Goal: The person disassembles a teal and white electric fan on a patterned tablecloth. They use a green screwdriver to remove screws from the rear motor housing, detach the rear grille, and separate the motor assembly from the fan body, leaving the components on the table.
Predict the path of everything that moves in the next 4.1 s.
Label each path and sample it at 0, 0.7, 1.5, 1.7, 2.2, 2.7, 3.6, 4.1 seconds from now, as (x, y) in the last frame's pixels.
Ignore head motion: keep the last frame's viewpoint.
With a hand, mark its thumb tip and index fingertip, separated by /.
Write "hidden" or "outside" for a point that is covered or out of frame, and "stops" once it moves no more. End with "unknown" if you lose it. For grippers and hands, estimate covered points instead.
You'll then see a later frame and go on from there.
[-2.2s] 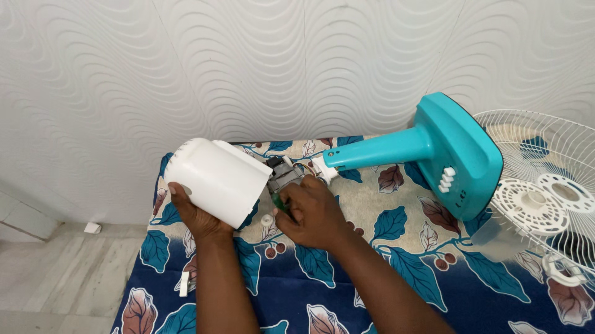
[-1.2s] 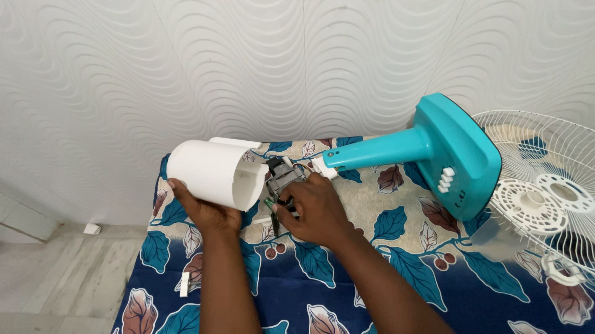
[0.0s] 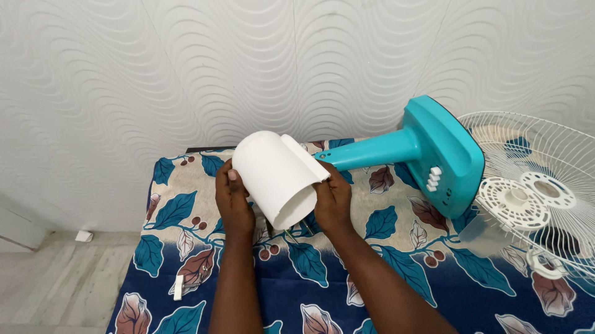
white plastic motor housing: (277, 178) (302, 167) (369, 196) (388, 210) (440, 223) (524, 203) (593, 157) (593, 157)
left hand: (231, 170)/(241, 159) (279, 181)/(262, 154) (345, 224)/(336, 180) (363, 238)/(359, 190) (407, 244)/(406, 211) (481, 256)/(470, 209) (451, 226)/(452, 207) (382, 224)/(391, 214)
right hand: (317, 178)/(310, 161) (333, 181)/(326, 177) (390, 225)/(382, 213) (403, 247)/(397, 229) (453, 266)/(451, 238) (525, 251)/(517, 243) (540, 241)/(506, 225) (405, 202)/(397, 202)

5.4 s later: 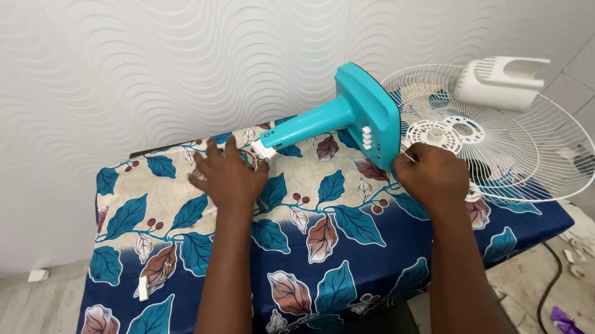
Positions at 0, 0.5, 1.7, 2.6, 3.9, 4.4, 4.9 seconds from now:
green screwdriver: (238, 215) (238, 215) (223, 211) (259, 171) (297, 144) (292, 141) (287, 142)
grey metal fan motor: (247, 160) (224, 166) (219, 169) (220, 173) (216, 163) (215, 160) (221, 156)
teal fan stand with base: (351, 113) (351, 113) (351, 113) (351, 113) (337, 113) (332, 108) (332, 108)
left hand: (264, 163)/(231, 140) (243, 165)/(218, 155) (201, 160)/(199, 159) (189, 165)/(202, 176) (221, 167)/(193, 149) (226, 168)/(187, 151) (238, 175)/(203, 151)
right hand: (400, 157)/(407, 157) (388, 163)/(401, 165) (230, 223)/(232, 210) (249, 181)/(253, 180) (298, 137)/(291, 135) (298, 134)/(285, 137) (299, 134)/(290, 144)

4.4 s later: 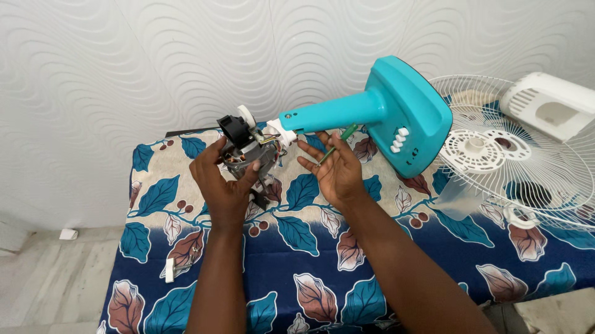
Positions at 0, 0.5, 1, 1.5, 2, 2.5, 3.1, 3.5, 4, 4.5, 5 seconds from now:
green screwdriver: (339, 143) (337, 143) (330, 142) (289, 169) (291, 175) (292, 176) (290, 178) (284, 181) (285, 177) (294, 170) (295, 168)
grey metal fan motor: (249, 151) (257, 148) (254, 151) (259, 157) (258, 155) (257, 157) (258, 161) (258, 170) (259, 172) (261, 176) (262, 178)
teal fan stand with base: (386, 110) (384, 110) (378, 106) (377, 104) (378, 103) (377, 104) stops
black gearbox cover plate: (259, 199) hidden hidden hidden hidden hidden (215, 203) (210, 208) (204, 214) stops
small white plastic gear: hidden hidden hidden hidden hidden hidden (244, 208) (234, 219) (224, 230) (211, 235) (199, 239)
left hand: (260, 162)/(222, 139) (270, 169)/(239, 141) (262, 172)/(242, 151) (263, 182)/(249, 159) (262, 178)/(224, 149) (259, 186)/(245, 182) (213, 210)/(201, 205) (242, 210)/(227, 193) (233, 229)/(221, 225) (234, 231)/(223, 223) (264, 210)/(259, 208)
right hand: (339, 133)/(322, 135) (340, 134)/(329, 143) (319, 142)/(315, 140) (264, 184)/(282, 156) (263, 181)/(281, 160) (264, 181)/(281, 161) (261, 188)/(279, 170) (268, 200)/(287, 182) (270, 206)/(285, 182) (272, 189)/(294, 183) (273, 188)/(293, 181)

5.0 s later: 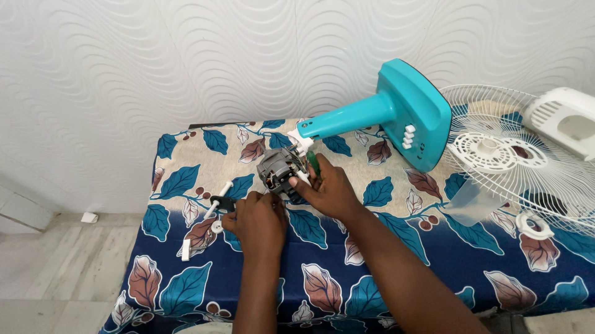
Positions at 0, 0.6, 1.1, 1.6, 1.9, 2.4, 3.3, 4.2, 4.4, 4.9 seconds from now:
green screwdriver: (313, 164) (313, 164) (311, 166) (249, 240) (251, 244) (248, 236) (272, 227) stops
black gearbox cover plate: (223, 202) (223, 202) (222, 203) (231, 180) (253, 150) (255, 148) (271, 164) (280, 171) stops
thin white plastic shaft: (211, 211) (211, 211) (217, 197) (224, 183) (245, 152) (251, 157) (264, 166) hidden hidden hidden
white cylindrical oscillation knob: (225, 189) (225, 189) (224, 189) (240, 165) (262, 138) (261, 135) (288, 165) (291, 170) (290, 173) (301, 171)
left hand: (280, 203)/(275, 202) (229, 219)/(218, 225) (212, 205)/(205, 212) (221, 181)/(217, 186) (241, 150)/(238, 156) (243, 151)/(248, 155) (262, 166)/(262, 163) (269, 172)/(273, 165) stops
right hand: (291, 182)/(311, 177) (292, 178)/(311, 177) (303, 168)/(311, 169) (257, 242)/(253, 227) (261, 245)/(250, 224) (253, 253)/(252, 228) (292, 169)/(296, 161) (294, 169)/(294, 170) (289, 175)/(291, 173) (292, 173)/(294, 167)

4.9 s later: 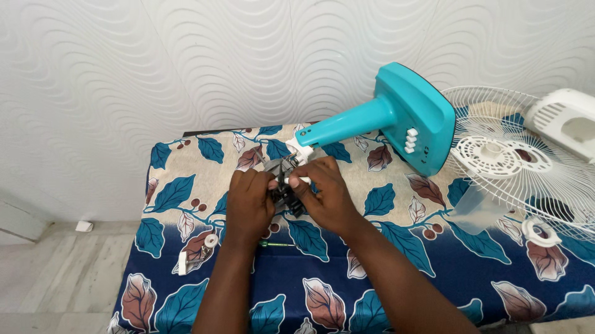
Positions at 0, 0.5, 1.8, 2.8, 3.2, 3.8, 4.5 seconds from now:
black gearbox cover plate: (281, 180) (280, 181) hidden (269, 184) (270, 190) (262, 191) (262, 194)
white cylindrical oscillation knob: (298, 181) (293, 183) (286, 197) (282, 183) (283, 191) (276, 190) (273, 193)
left hand: (267, 185)/(271, 179) (291, 189)/(278, 179) (276, 186)/(272, 199) (208, 159)/(230, 153) (210, 143)/(224, 175) (205, 156)/(221, 182) (203, 160)/(220, 185)
right hand: (290, 183)/(292, 176) (292, 180)/(297, 181) (292, 184)/(298, 199) (280, 189)/(284, 179) (277, 193)/(284, 192) (274, 198)/(286, 190) (273, 198)/(288, 191)

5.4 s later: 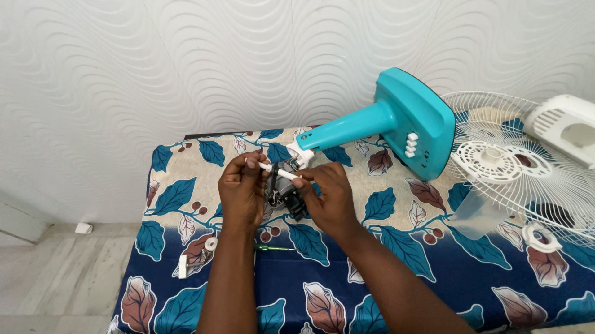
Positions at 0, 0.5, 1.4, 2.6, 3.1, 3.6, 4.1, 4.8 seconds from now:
black gearbox cover plate: (273, 176) (274, 172) (273, 172) (280, 168) (282, 169) (300, 162) (326, 163) (329, 176)
white cylindrical oscillation knob: (289, 175) (288, 175) (288, 173) (292, 170) (296, 168) (300, 164) (336, 155) hidden
left hand: (251, 159)/(256, 155) (250, 160)/(255, 156) (249, 159)/(255, 154) (253, 163)/(244, 143) (252, 162)/(254, 154) stops
right hand: (292, 181)/(297, 171) (289, 187)/(300, 171) (290, 185)/(298, 171) (301, 173)/(303, 171) (305, 170)/(305, 162) (311, 167)/(308, 164) (340, 160)/(343, 155) (321, 183)/(329, 169)

